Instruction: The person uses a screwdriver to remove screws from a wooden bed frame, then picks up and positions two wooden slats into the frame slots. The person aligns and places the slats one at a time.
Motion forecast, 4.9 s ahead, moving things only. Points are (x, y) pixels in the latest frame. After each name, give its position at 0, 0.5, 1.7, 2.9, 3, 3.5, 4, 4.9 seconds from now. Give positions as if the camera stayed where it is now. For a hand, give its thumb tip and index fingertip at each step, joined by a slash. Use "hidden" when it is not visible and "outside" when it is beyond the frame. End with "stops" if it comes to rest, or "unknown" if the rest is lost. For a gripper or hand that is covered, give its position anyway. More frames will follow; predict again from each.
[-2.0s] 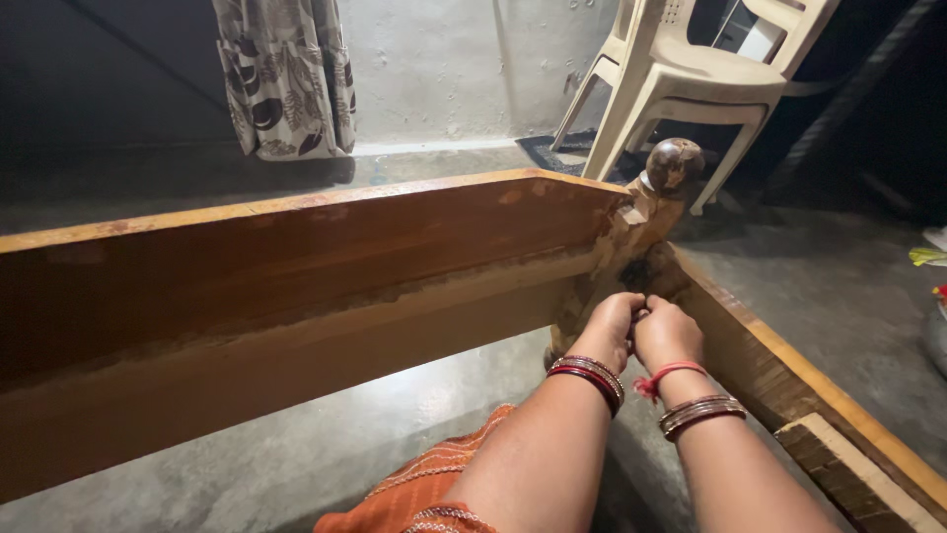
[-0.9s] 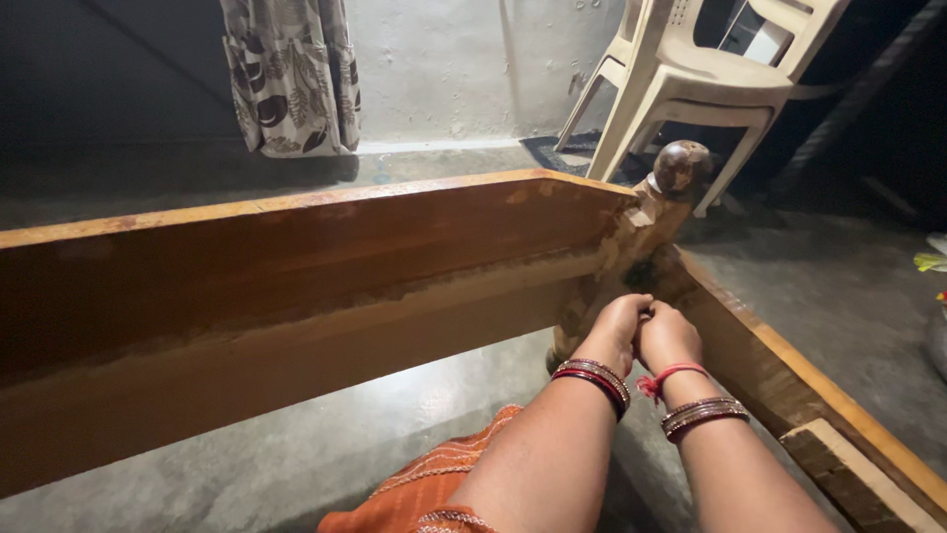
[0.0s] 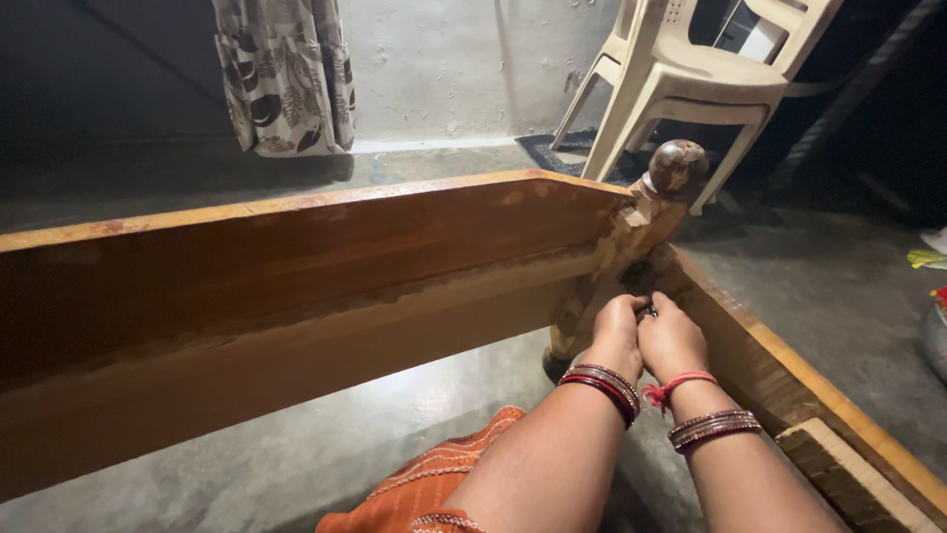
left hand: (639, 297)/(647, 299) (639, 294)/(645, 299) (646, 299)/(651, 306) (648, 286)/(646, 301) (645, 288)/(645, 303) (648, 286)/(645, 304) (615, 283)/(635, 292) (608, 285)/(638, 296)
right hand: (649, 314)/(656, 292) (646, 305)/(652, 292) (648, 310)/(642, 307) (645, 304)/(638, 311) (646, 294)/(645, 299) (638, 305)/(630, 308) (633, 321)/(637, 310) (631, 308)/(627, 313)

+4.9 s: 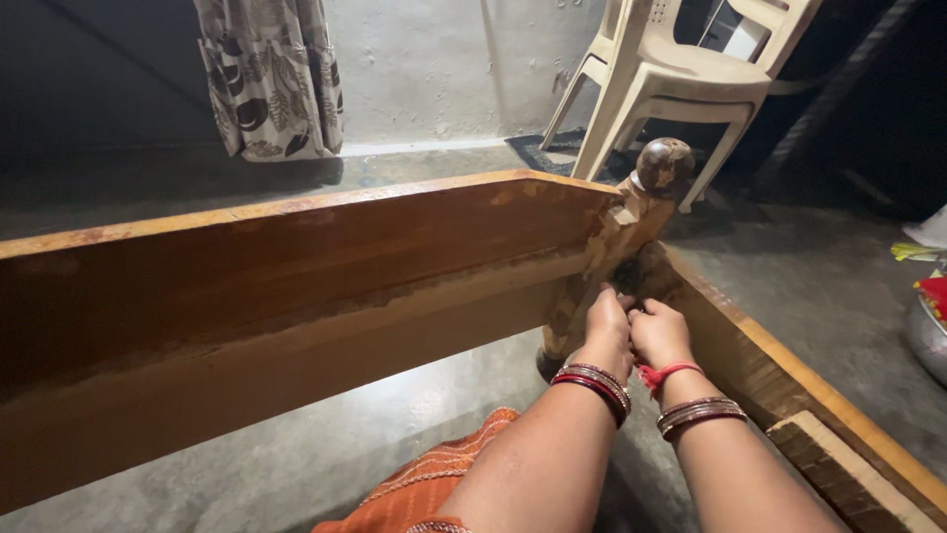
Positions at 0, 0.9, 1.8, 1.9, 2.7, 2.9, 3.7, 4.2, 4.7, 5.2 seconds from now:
screwdriver with dark handle: (633, 306) (633, 312) (641, 304) (639, 305) (634, 303) (631, 302) (634, 279) (618, 271) (607, 269) (605, 260)
left hand: (606, 286)/(635, 297) (628, 278)/(636, 294) (640, 282)/(651, 295) (641, 277)/(644, 294) (632, 292)/(640, 294) (633, 293)/(645, 297) (636, 276)/(647, 285) (624, 292)/(637, 286) (619, 283)/(618, 276) (606, 289)/(611, 271)
right hand: (629, 309)/(625, 314) (639, 305)/(632, 297) (635, 307)/(639, 298) (633, 303)/(629, 308) (635, 306)/(635, 281) (637, 306)/(635, 280) (627, 296)/(630, 265) (620, 295)/(618, 276) (608, 285)/(603, 270) (614, 266)/(609, 277)

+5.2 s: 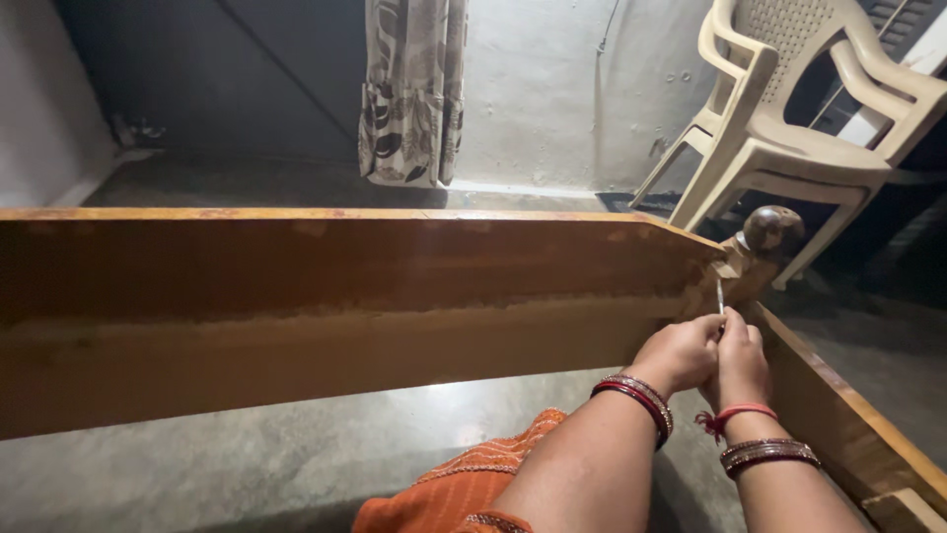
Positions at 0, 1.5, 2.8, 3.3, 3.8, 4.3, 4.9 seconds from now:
screwdriver with dark handle: (721, 308) (688, 321) (696, 334) (693, 344) (683, 348) (683, 338) (661, 331)
left hand: (719, 336)/(726, 320) (683, 339)/(702, 328) (702, 301)/(707, 317) (698, 299)/(710, 316) (689, 311)/(697, 331) (686, 321)/(697, 338) (650, 323)/(660, 323)
right hand: (730, 317)/(721, 328) (680, 333)/(695, 311) (698, 313)/(685, 317) (689, 319)/(684, 324) (678, 340)/(673, 333) (681, 339)/(683, 335) (663, 345)/(673, 323)

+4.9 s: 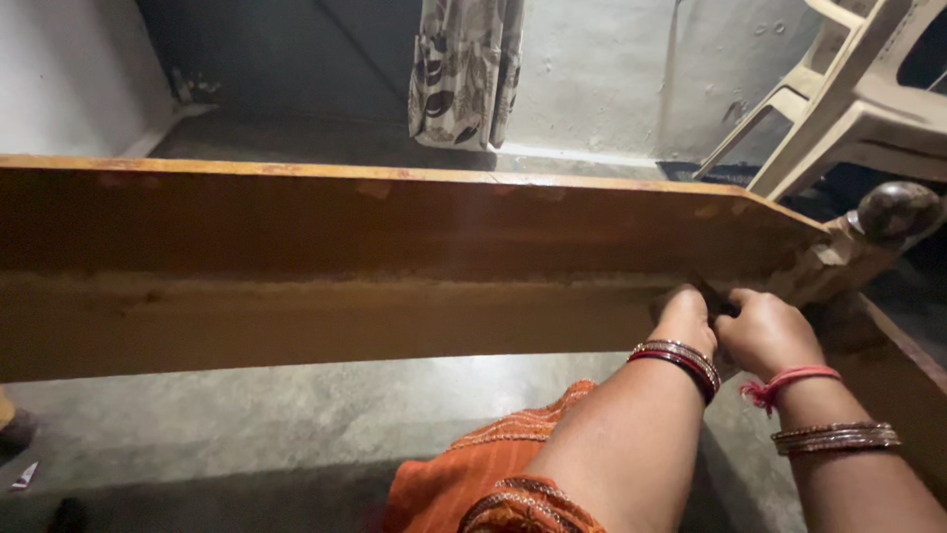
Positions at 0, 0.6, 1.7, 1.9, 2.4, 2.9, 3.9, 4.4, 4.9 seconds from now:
screwdriver with dark handle: (716, 302) (704, 312) (548, 270) (520, 283) (461, 280) (297, 326) (113, 341) (111, 353) (79, 355)
left hand: (702, 293)/(713, 293) (645, 321)/(659, 271) (519, 353)/(543, 302) (515, 345)/(530, 310) (453, 331)/(462, 311) (325, 363)/(335, 304) (174, 378)/(162, 307) (146, 370)/(163, 309) (135, 402)/(118, 319)
right hand: (718, 318)/(731, 293) (705, 341)/(714, 289) (553, 295)/(553, 268) (529, 301)/(528, 268) (470, 294)/(463, 271) (317, 343)/(286, 297) (140, 363)/(106, 299) (139, 367)/(106, 329) (94, 367)/(71, 321)

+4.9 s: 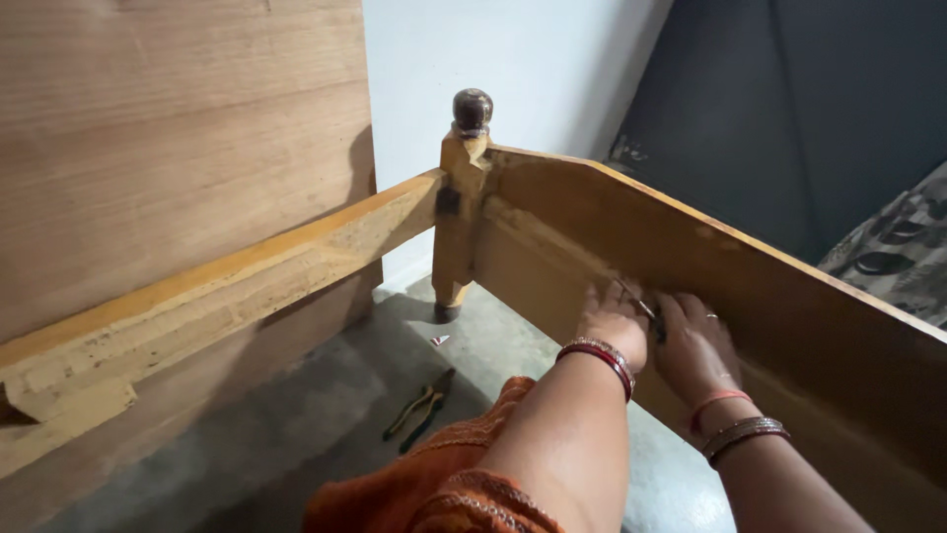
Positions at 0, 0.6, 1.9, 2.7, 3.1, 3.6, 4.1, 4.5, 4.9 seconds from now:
screwdriver with dark handle: (651, 314) (608, 309) (531, 270) (502, 253) (490, 256) (486, 259) (503, 282) (490, 262) (498, 264)
left hand: (630, 356)/(644, 306) (598, 311)/(599, 271) (523, 286)/(532, 246) (489, 240)/(500, 243) (495, 248)/(494, 253) (493, 251)/(494, 254) (497, 270)/(501, 271) (499, 275)/(502, 276) (504, 273)/(505, 275)
right hand: (657, 324)/(658, 295) (618, 322)/(613, 296) (535, 282)/(539, 250) (516, 262)/(516, 257) (501, 272)/(505, 253) (488, 275)/(485, 243) (481, 288)/(496, 277) (473, 269)/(472, 244) (478, 273)/(486, 241)

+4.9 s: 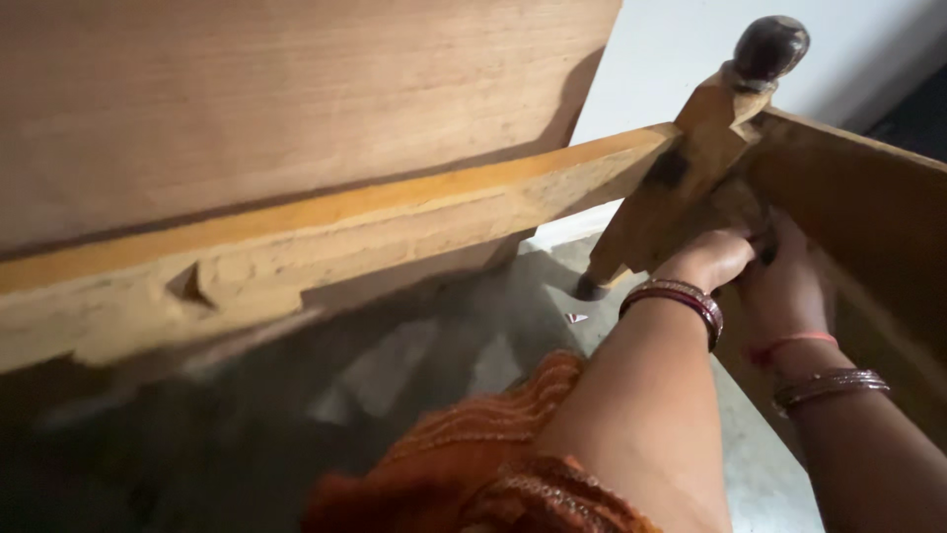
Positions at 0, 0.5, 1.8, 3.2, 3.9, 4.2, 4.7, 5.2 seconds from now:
screwdriver with dark handle: (764, 244) (764, 255) (730, 262) (736, 242) (735, 220) (722, 218) (729, 213) (715, 213)
left hand: (755, 255)/(750, 255) (759, 243)/(750, 252) (732, 248)/(742, 248) (731, 216)/(735, 223) (728, 226)/(724, 202) (719, 224)/(713, 207) (721, 218)/(717, 207) (709, 213)/(708, 207)
right hand: (745, 254)/(776, 213) (753, 259)/(790, 218) (723, 270)/(732, 241) (727, 260)/(731, 244) (739, 240)/(742, 207) (734, 245)/(734, 214) (755, 255)/(746, 212) (741, 247)/(730, 209)

